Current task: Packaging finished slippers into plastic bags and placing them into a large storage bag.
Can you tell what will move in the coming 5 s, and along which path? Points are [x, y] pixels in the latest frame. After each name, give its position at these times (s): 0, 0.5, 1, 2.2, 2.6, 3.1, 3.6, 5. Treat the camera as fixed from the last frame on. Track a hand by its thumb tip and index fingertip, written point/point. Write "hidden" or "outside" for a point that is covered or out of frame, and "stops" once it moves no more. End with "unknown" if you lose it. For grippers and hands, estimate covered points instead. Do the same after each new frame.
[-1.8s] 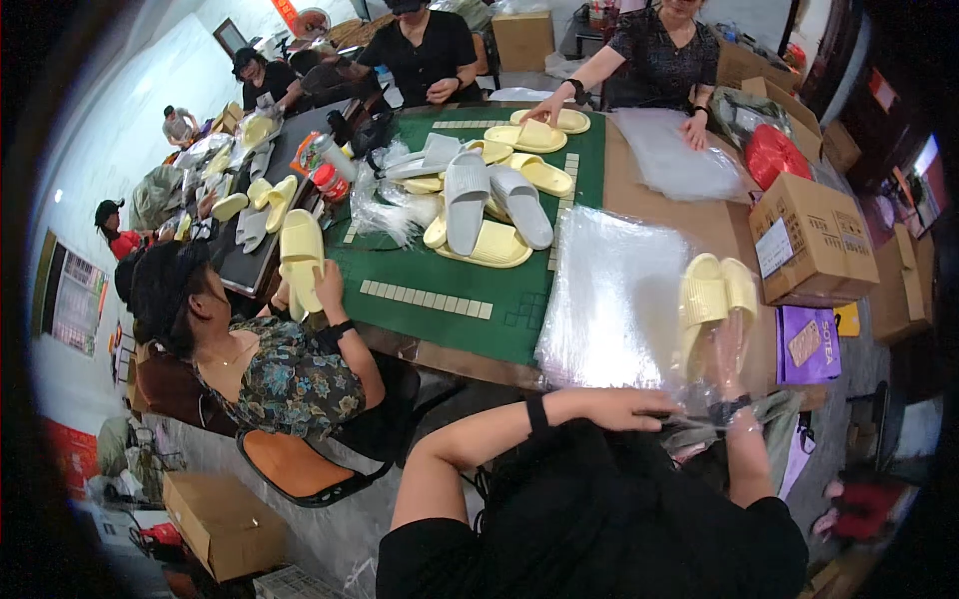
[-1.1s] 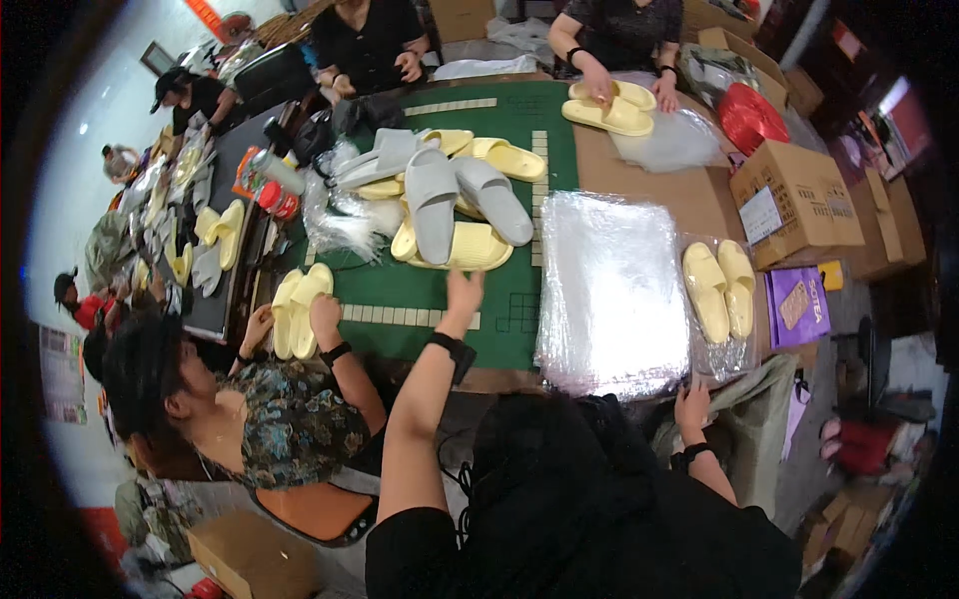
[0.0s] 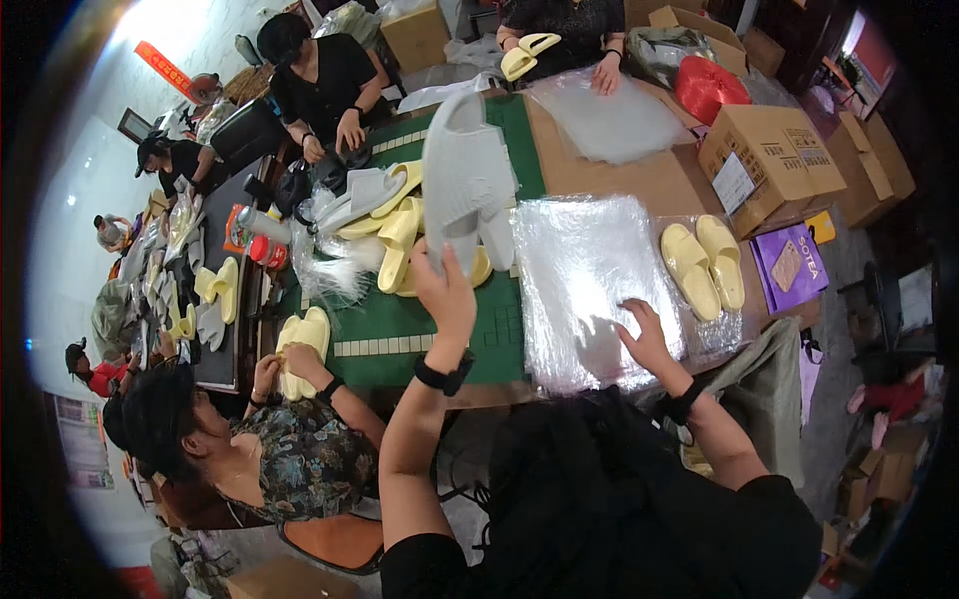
pair of gray slippers: [468, 180] [618, 255] [603, 289] [620, 291] [660, 333] [640, 370] [662, 328] [636, 283]
clear plastic bag: hidden hidden hidden hidden [564, 277] [585, 275] [591, 286] [637, 273]
left hand: [442, 246]/[432, 241] [554, 294]/[559, 288] [574, 335]/[566, 336] [583, 384]/[589, 360] [598, 359]/[589, 327] [564, 333]/[572, 307] [593, 298]/[594, 284] [592, 340]/[594, 305]
right hand: [621, 327]/[623, 307] [641, 314]/[620, 296] [637, 306]/[633, 303] [642, 291]/[644, 279] [682, 342]/[676, 335] [657, 363]/[653, 366] [659, 335]/[661, 339] [635, 300]/[641, 287]

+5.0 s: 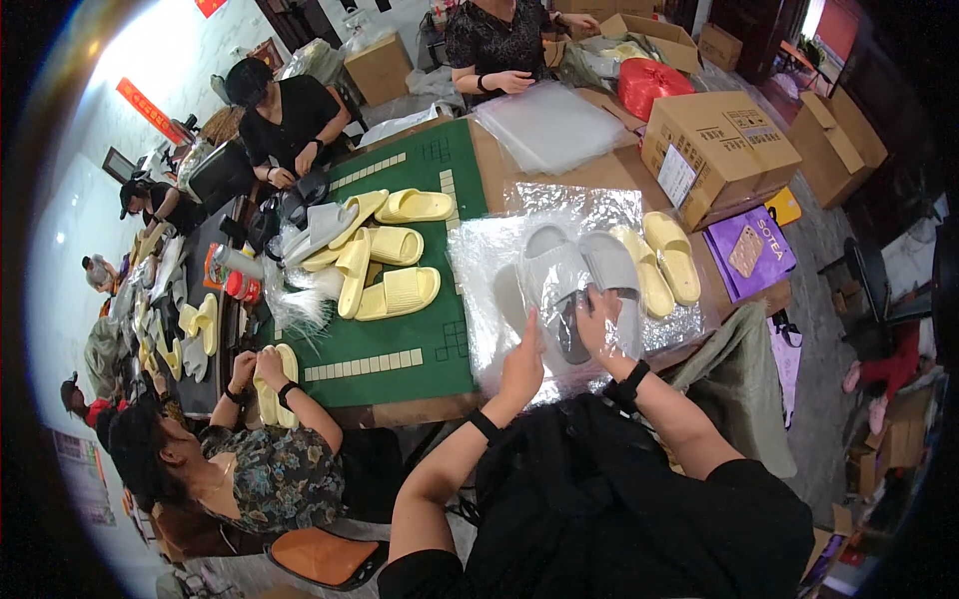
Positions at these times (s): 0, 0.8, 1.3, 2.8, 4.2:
pair of gray slippers: [578, 288] [572, 281] [555, 325] [640, 223] [640, 223]
pair of yellow slippers: [382, 288] [382, 288] [382, 288] [391, 230] [559, 292]
clear plastic bag: [577, 277] [573, 294] [552, 320] [641, 229] [641, 229]
left hand: [536, 347]/[532, 313] [566, 330]/[549, 293] [601, 397]/[611, 383] [383, 224]/[382, 230] [532, 375]/[525, 350]
right hand: [579, 304]/[584, 291] [589, 395]/[574, 411] [601, 364]/[589, 367] [624, 325]/[628, 317] [615, 276]/[625, 258]

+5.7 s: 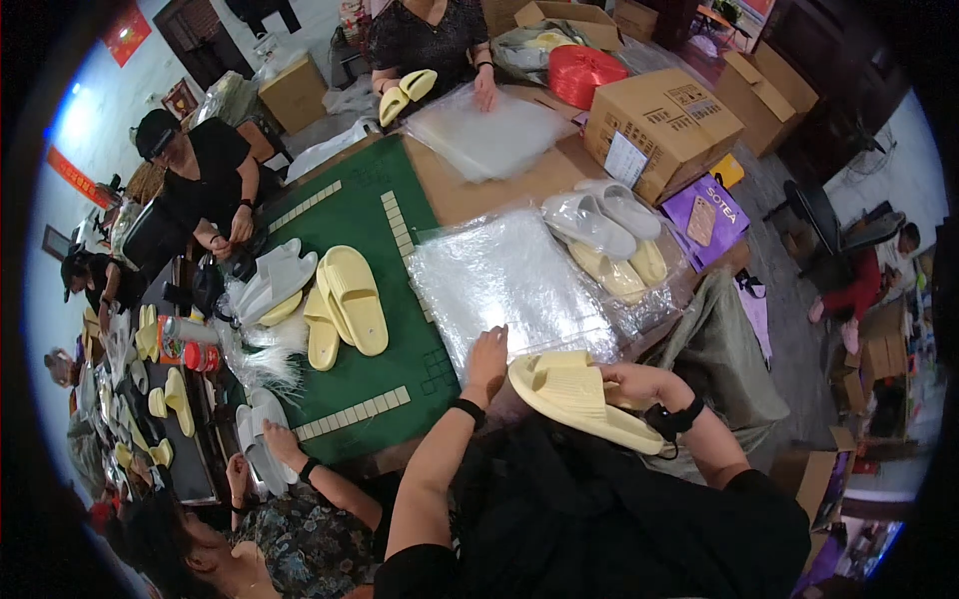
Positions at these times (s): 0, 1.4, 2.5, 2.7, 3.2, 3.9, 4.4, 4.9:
pair of yellow slippers: [577, 397] [577, 330] [507, 295] [508, 293] [519, 299] [578, 180] [564, 190] [564, 190]
clear plastic bag: [506, 292] [496, 291] [508, 305] [508, 301] [522, 307] [585, 192] [583, 210] [572, 199]
left hand: [498, 349]/[502, 325] [530, 337]/[530, 309] [538, 300]/[541, 279] [538, 297]/[538, 276] [571, 365]/[569, 345] [445, 329]/[438, 313] [381, 330]/[345, 335] [383, 313]/[372, 315]
right hand: [601, 401]/[583, 388] [569, 359]/[567, 347] [588, 352]/[590, 357] [577, 321]/[565, 319] [556, 323]/[557, 314] [616, 205]/[612, 203] [617, 229]/[618, 223] [572, 332]/[582, 311]

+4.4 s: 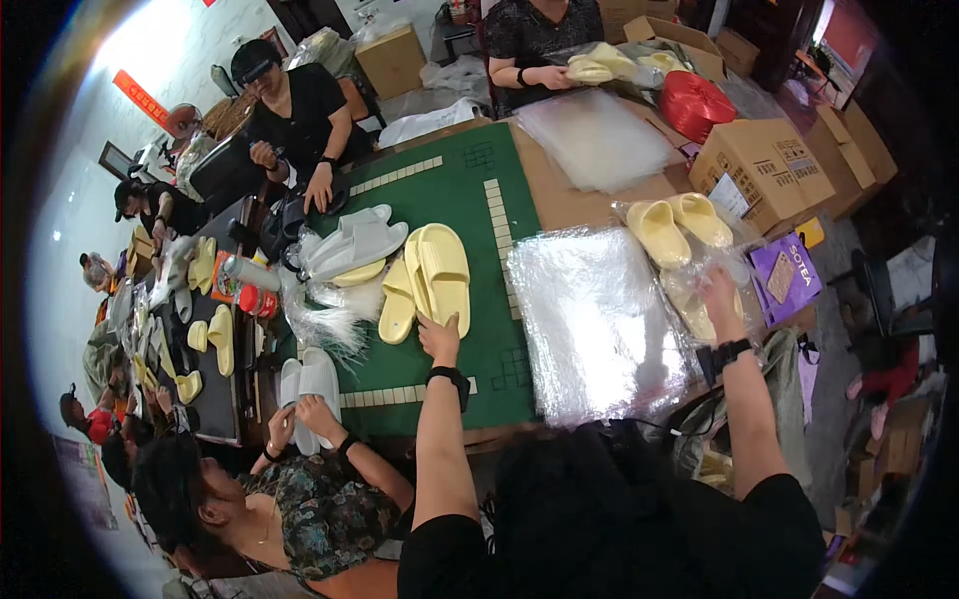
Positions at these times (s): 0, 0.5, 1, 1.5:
pair of yellow slippers: [437, 277] [451, 272] [550, 276] [604, 336]
left hand: [458, 316]/[418, 314] [465, 300]/[450, 299] [541, 316]/[526, 308] [570, 366]/[577, 373]
right hand: [708, 268]/[709, 261] [646, 359]/[659, 340] [604, 329]/[597, 311] [640, 353]/[639, 342]

